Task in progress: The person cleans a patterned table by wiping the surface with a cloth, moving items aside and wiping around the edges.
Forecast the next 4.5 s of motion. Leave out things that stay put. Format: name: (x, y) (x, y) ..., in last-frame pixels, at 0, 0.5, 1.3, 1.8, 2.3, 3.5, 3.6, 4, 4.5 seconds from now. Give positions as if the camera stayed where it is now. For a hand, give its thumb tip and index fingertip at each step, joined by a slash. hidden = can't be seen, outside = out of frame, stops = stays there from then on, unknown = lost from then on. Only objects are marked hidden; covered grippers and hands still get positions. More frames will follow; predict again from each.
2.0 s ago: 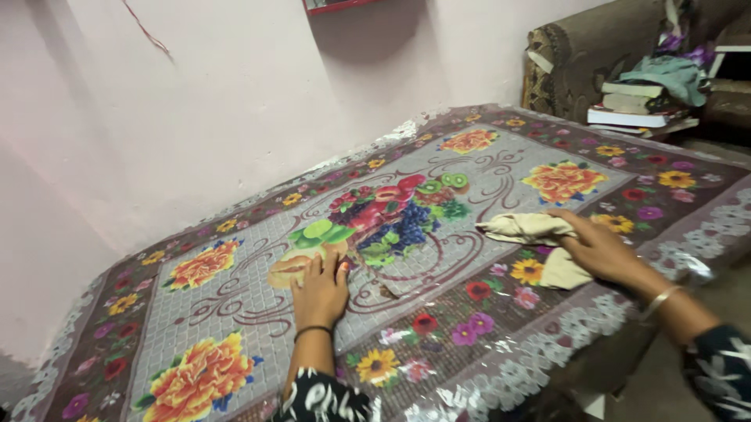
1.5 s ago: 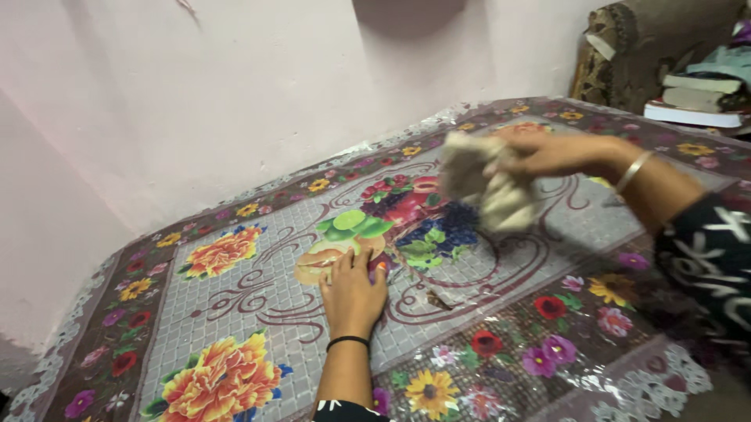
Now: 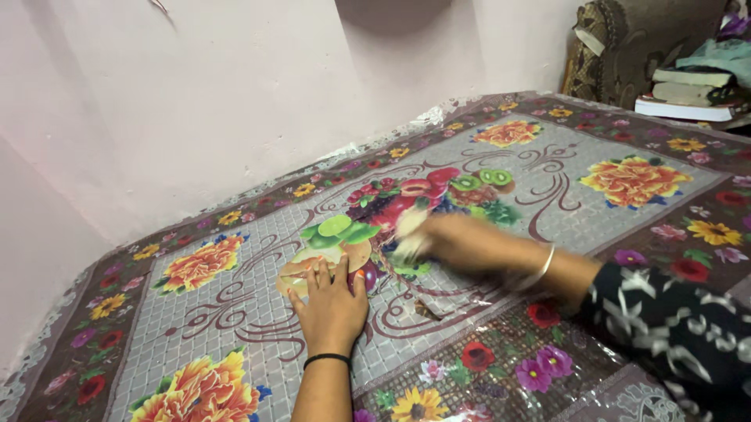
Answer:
cream wiping cloth: (411, 234) (516, 169) (446, 206) (512, 177) (467, 195) (596, 159) (598, 162) (398, 257) (587, 166)
right hand: (423, 250)/(409, 243) (538, 179)/(532, 175) (469, 218)/(460, 212) (516, 183)/(524, 192) (489, 207)/(473, 199) (605, 168)/(598, 155) (599, 170)/(594, 157) (427, 276)/(403, 267) (599, 182)/(592, 161)

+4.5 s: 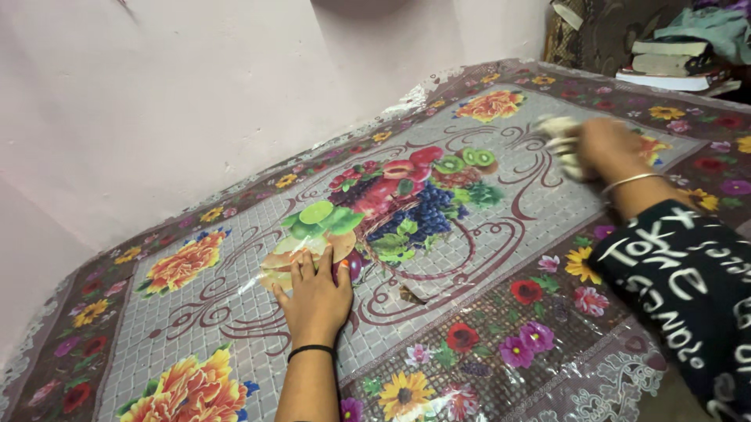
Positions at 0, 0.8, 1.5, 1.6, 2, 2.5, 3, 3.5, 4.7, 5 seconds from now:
cream wiping cloth: (563, 143) (425, 212) (491, 159) (458, 187) (510, 161) (526, 157) (521, 154) (438, 193) (533, 141) (569, 140)
left hand: (344, 266)/(326, 245) (345, 263)/(327, 242) (342, 262)/(325, 240) (339, 261)/(324, 242) (318, 251)/(311, 244) (337, 258)/(327, 251) (466, 208)/(441, 193) (460, 216)/(439, 202) stops
right hand: (576, 159)/(568, 138) (465, 221)/(429, 217) (498, 181)/(481, 168) (474, 209)/(447, 197) (537, 139)/(535, 109) (486, 208)/(478, 168) (503, 179)/(494, 157) (465, 205)/(431, 196) (563, 156)/(538, 147) (568, 156)/(558, 139)

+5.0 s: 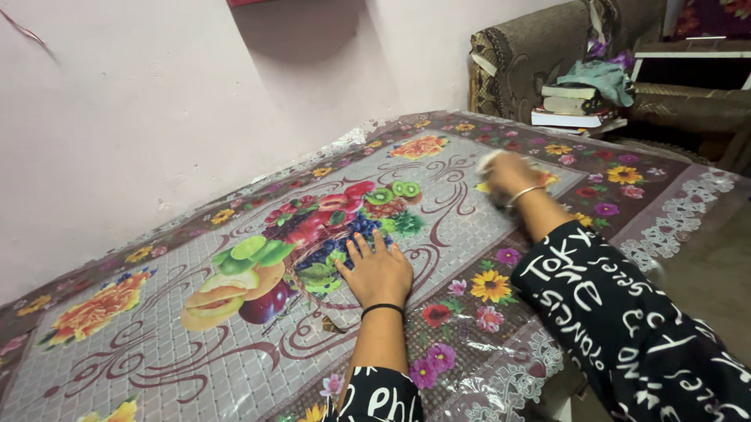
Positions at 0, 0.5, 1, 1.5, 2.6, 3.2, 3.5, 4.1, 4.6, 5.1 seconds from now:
cream wiping cloth: (492, 173) (418, 193) (441, 222) (522, 197) (619, 183) (453, 311) (581, 213) (501, 290) (648, 186) (511, 285)
right hand: (493, 187)/(483, 173) (441, 208)/(427, 199) (436, 218)/(420, 207) (545, 210)/(526, 191) (644, 206)/(627, 188) (509, 356)/(460, 329) (618, 244)/(586, 221) (537, 344)/(496, 306) (677, 221)/(653, 195) (547, 325)/(509, 292)

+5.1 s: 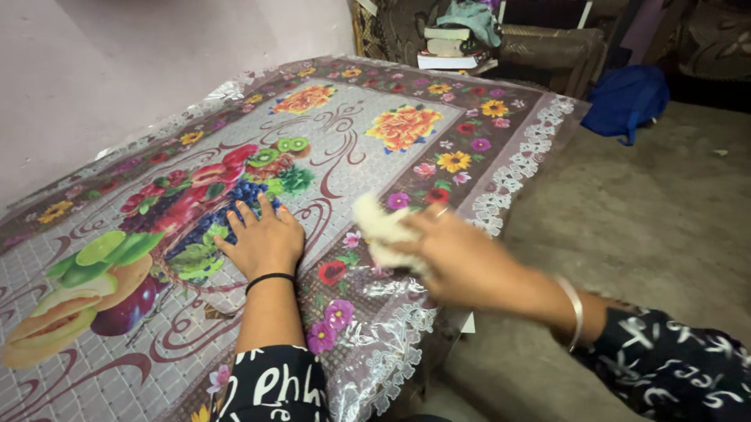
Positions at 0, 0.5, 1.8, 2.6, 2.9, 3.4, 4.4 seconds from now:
cream wiping cloth: (387, 234) (532, 113) (463, 73) (354, 193) (393, 143) (506, 96) (420, 207)
left hand: (282, 212)/(256, 194) (283, 211)/(259, 193) (280, 207)/(255, 189) (284, 208)/(259, 192) (284, 208)/(260, 191) (281, 206)/(257, 191) (222, 148)/(227, 140)
right hand: (422, 266)/(386, 241) (552, 144)/(533, 124) (465, 49)/(451, 32) (367, 193)/(349, 181) (399, 139)/(390, 126) (465, 116)/(484, 104) (404, 253)/(385, 218)

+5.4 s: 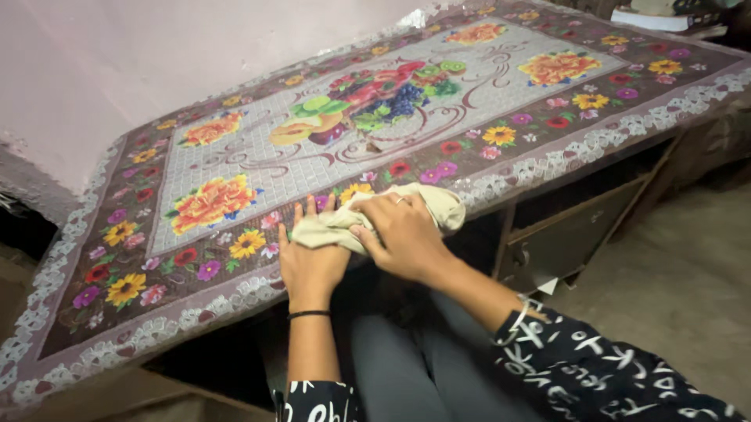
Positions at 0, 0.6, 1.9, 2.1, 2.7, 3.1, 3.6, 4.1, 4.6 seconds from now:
cream wiping cloth: (370, 217) (536, 146) (518, 144) (518, 144) (515, 145) (514, 146) (516, 146) (517, 147) (580, 195)
left hand: (355, 227)/(332, 195) (337, 220)/(323, 195) (426, 261)/(437, 265) (444, 242)/(455, 227) (458, 229)/(470, 221) (471, 224)/(473, 219) (466, 224)/(464, 222) (466, 246)/(469, 238) (426, 184)/(424, 158)
right hand: (359, 229)/(360, 202) (548, 140)/(561, 135) (534, 139)/(541, 129) (535, 139)/(541, 131) (532, 140)/(537, 133) (532, 142)/(535, 135) (534, 141)/(537, 134) (532, 143)/(537, 134) (602, 190)/(587, 176)

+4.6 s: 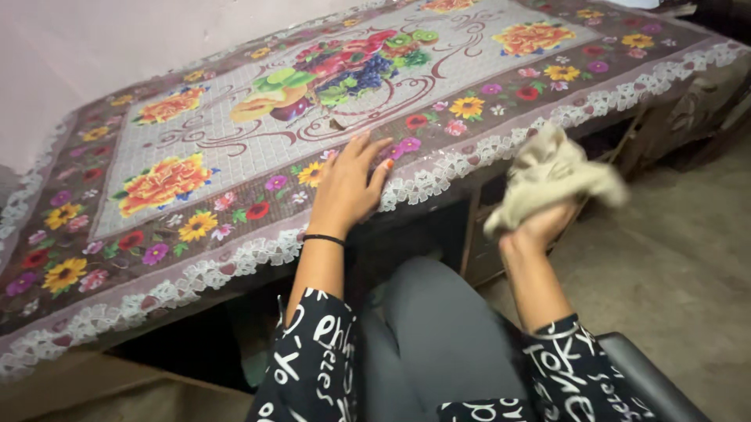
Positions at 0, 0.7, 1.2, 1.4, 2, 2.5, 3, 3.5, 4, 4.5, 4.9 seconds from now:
cream wiping cloth: (549, 179) (446, 237) (443, 239) (465, 243) (430, 224) (442, 235) (464, 238) (484, 210) (591, 179) (518, 110) (525, 111)
left hand: (390, 165)/(388, 137) (400, 166)/(397, 142) (396, 167)/(393, 141) (395, 168)/(392, 142) (396, 168)/(395, 142) (393, 168)/(393, 142) (394, 168)/(393, 141) (392, 166)/(392, 140) (397, 168)/(394, 140) (396, 173)/(391, 147) (338, 138)/(355, 135)
right hand: (570, 174)/(557, 159) (458, 210)/(438, 211) (448, 211)/(431, 215) (470, 225)/(446, 221) (437, 208)/(421, 203) (447, 215)/(436, 208) (485, 225)/(463, 217) (492, 188)/(479, 184) (609, 173)/(605, 152) (502, 105)/(529, 88) (505, 102)/(525, 79)

